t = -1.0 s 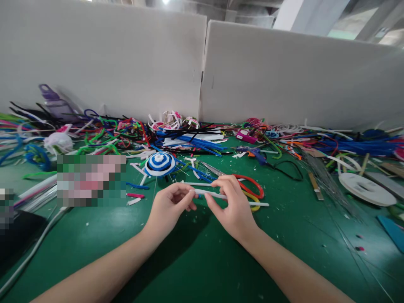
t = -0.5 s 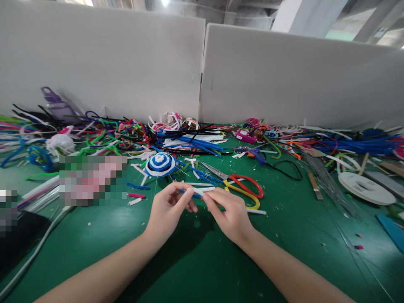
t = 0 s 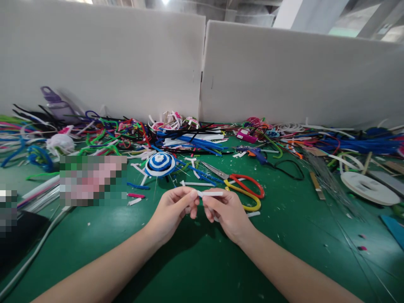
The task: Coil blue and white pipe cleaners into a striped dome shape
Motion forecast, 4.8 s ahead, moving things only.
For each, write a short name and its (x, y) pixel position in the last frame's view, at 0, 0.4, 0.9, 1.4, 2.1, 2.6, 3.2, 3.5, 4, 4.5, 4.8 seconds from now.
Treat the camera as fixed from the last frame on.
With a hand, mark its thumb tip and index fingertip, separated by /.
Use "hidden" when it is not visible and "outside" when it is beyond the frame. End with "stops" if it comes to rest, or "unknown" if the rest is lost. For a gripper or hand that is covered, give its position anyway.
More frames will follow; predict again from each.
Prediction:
white pipe cleaner: (206, 194) (207, 195) (207, 197) (207, 194) (208, 198) (206, 193) (205, 202) (205, 207) (207, 212) (201, 194) (203, 194)
left hand: (198, 192)/(199, 199) (199, 193)/(200, 200) (198, 194)/(199, 201) (200, 194)/(200, 200) (202, 197)/(202, 202) (200, 195)/(201, 200) (199, 197)/(196, 205) (201, 199)/(200, 205) (205, 210)/(194, 218) (200, 199)/(201, 197) (201, 199)/(201, 199)
right hand: (202, 195)/(200, 199) (206, 195)/(210, 201) (204, 199)/(205, 202) (206, 197)/(209, 199) (205, 200)/(211, 202) (204, 194)/(203, 197) (209, 201)/(201, 202) (204, 202)/(203, 208) (202, 217)/(205, 220) (207, 198)/(204, 198) (209, 194)/(207, 196)

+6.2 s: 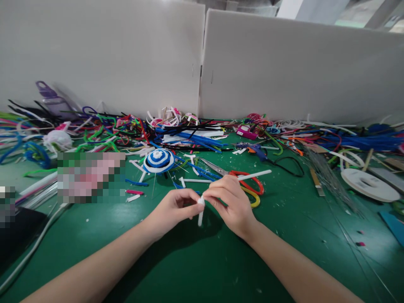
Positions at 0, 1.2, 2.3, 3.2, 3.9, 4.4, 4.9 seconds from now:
white pipe cleaner: (202, 202) (196, 197) (200, 195) (201, 193) (202, 196) stops
left hand: (206, 207)/(202, 209) (193, 189)/(191, 201) (199, 196)/(192, 204) (201, 197)/(196, 204) (199, 195)/(199, 206) (195, 191)/(201, 207) (197, 205)/(198, 209)
right hand: (208, 195)/(204, 197) (198, 202)/(193, 194) (202, 197)/(202, 200) (202, 195)/(199, 196) (203, 197)/(200, 201) (203, 192)/(203, 200) (202, 200)/(210, 212)

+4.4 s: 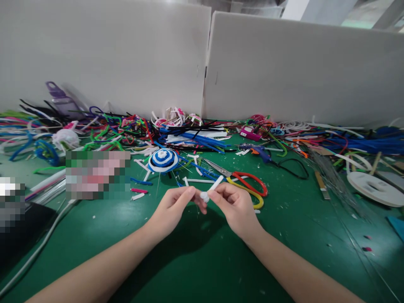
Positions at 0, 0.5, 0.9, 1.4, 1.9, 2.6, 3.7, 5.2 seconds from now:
left hand: (200, 191)/(206, 207) (201, 205)/(203, 209) (199, 195)/(205, 194) (206, 199)/(205, 203) (202, 193)/(202, 196) (200, 187)/(197, 192) (204, 194)/(199, 205) (203, 200)/(197, 214)
right hand: (208, 192)/(208, 200) (207, 200)/(214, 212) (209, 194)/(208, 202) (208, 200)/(206, 209) (208, 196)/(207, 204) (208, 200)/(203, 198) (209, 199)/(204, 199) (214, 204)/(204, 201)

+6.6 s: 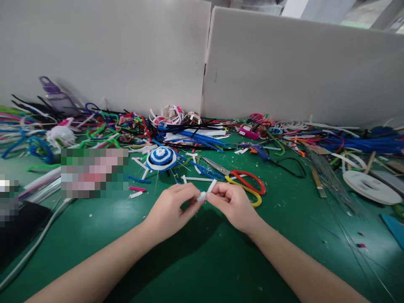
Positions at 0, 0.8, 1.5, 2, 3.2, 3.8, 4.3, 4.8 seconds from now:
white pipe cleaner: (204, 195) (201, 190) (194, 183) (201, 195) (202, 209) (201, 209) (202, 204) (208, 189)
left hand: (202, 200)/(198, 208) (202, 190)/(196, 205) (197, 183)/(192, 199) (202, 195)/(195, 209) (203, 204)/(193, 217) (204, 203)/(194, 218) (203, 196)/(195, 214) (196, 186)/(200, 198)
right hand: (205, 195)/(210, 204) (209, 194)/(207, 195) (211, 198)/(196, 194) (209, 196)/(202, 198) (214, 207)/(203, 210) (212, 210)/(203, 210) (208, 210)/(201, 206) (213, 189)/(211, 195)

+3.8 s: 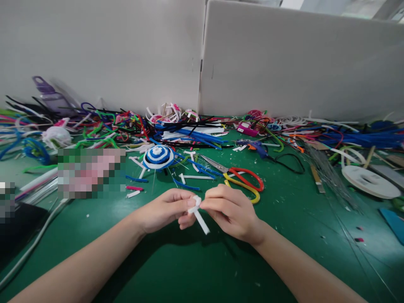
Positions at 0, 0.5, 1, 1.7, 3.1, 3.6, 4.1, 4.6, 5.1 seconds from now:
white pipe cleaner: (196, 207) (198, 202) (204, 187) (202, 191) (202, 193) (202, 209) (193, 182) (197, 189) (202, 197)
left hand: (199, 201)/(189, 216) (198, 194)/(191, 212) (192, 184)/(196, 197) (200, 196)/(201, 200) (202, 199)/(202, 200) (200, 209)/(202, 215) (195, 184)/(191, 187) (198, 188)/(196, 187) (201, 193)/(203, 200)
right hand: (208, 208)/(198, 208) (203, 208)/(197, 204) (208, 187)/(207, 193) (204, 195)/(203, 198) (204, 195)/(206, 205) (201, 209)/(210, 214) (207, 190)/(203, 192) stops

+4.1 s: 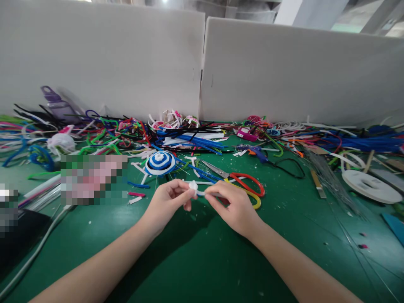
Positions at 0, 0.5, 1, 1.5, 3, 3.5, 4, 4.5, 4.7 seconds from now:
white pipe cleaner: (194, 189) (199, 195) (204, 203) (203, 200) (203, 196) stops
left hand: (197, 190)/(193, 193) (200, 194)/(198, 193) (203, 199)/(205, 206) (205, 198)/(202, 204) (200, 194)/(203, 197) (203, 198)/(205, 193) (203, 198)/(202, 198) (202, 197)/(204, 196) (198, 193)/(206, 197)

